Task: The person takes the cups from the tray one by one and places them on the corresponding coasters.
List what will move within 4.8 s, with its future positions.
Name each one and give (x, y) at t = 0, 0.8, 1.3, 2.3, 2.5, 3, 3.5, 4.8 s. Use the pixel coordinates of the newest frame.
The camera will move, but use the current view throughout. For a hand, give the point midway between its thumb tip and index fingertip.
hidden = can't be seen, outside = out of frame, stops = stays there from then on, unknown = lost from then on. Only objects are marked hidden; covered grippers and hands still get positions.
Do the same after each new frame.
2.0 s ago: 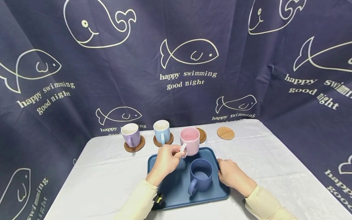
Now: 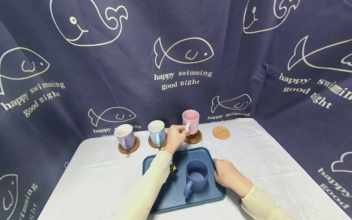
pink mug: (191, 122) (191, 127) (192, 128) stops
left hand: (193, 131) (193, 135) (194, 136) (199, 139) (200, 139) (200, 139) (201, 139) (190, 145)

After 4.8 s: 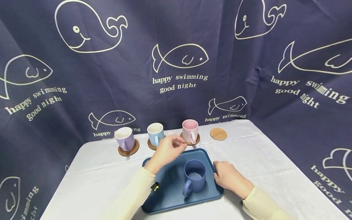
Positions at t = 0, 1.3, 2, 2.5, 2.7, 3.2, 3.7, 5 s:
dark blue mug: (195, 176) (195, 175) (194, 175) (195, 172) (200, 166) (208, 147) (216, 134) (220, 125)
left hand: (188, 145) (194, 191) (194, 192) (194, 188) (198, 181) (208, 159) (217, 145) (225, 132)

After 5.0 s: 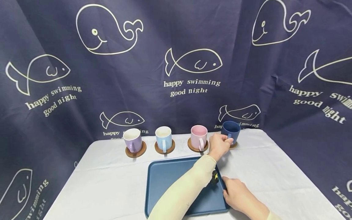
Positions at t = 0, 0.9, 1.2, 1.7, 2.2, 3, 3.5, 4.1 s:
left hand: (236, 141) (236, 141) (236, 142) (238, 143) (240, 145) (241, 146) (242, 146) (239, 144)

